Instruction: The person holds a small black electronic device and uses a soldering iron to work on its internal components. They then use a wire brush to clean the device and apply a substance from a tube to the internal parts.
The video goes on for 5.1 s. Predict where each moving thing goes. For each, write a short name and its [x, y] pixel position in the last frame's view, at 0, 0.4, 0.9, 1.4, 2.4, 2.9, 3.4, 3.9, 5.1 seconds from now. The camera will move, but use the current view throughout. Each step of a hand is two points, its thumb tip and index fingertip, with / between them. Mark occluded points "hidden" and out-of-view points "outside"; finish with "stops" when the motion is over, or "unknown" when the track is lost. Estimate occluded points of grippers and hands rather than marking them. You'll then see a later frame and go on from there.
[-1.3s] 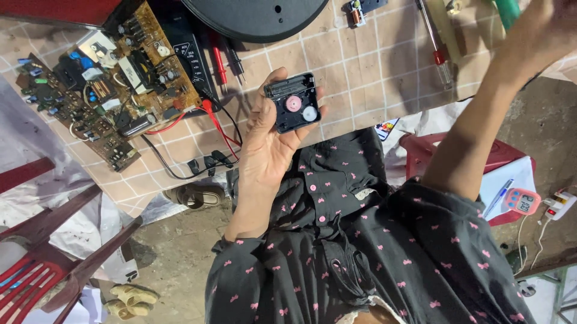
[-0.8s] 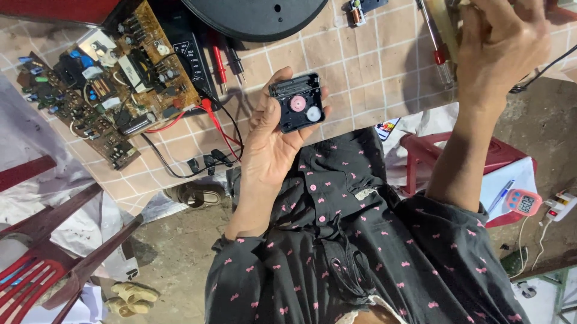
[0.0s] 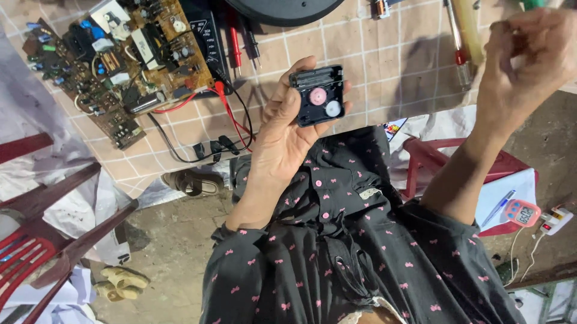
black clock movement case with gears: [318, 95] [325, 97] [330, 94] [333, 97] [325, 96] [322, 93] [328, 96] [331, 98] [332, 102]
black plate with copper coil: [385, 5] [385, 5] [385, 5] [385, 5] [385, 5] [383, 60] [329, 106] [328, 107] [332, 112]
small brass ring nut: hidden [406, 91] [366, 111] [371, 110] hidden hidden [377, 54] stops
left hand: [295, 93]/[313, 66] [304, 99]/[321, 65] [310, 96]/[327, 63] [312, 98]/[330, 64] [305, 97]/[320, 66] [296, 90]/[318, 60] [306, 96]/[322, 63] [309, 97]/[327, 64] [316, 106]/[329, 70]
right hand: [506, 27]/[510, 31] [414, 84]/[418, 81] [375, 110]/[377, 103] [376, 111]/[384, 102] [426, 16]/[432, 8] [384, 61]/[398, 37] [335, 106]/[347, 86] [332, 103]/[343, 87] [363, 107]/[375, 69]

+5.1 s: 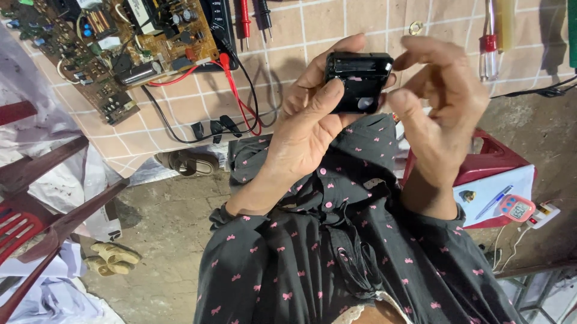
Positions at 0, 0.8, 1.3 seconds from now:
left hand: [340, 86]/[356, 45] [331, 85]/[352, 49] [356, 96]/[356, 56]
right hand: [394, 90]/[408, 47] [364, 82]/[377, 63] [364, 86]/[380, 66]

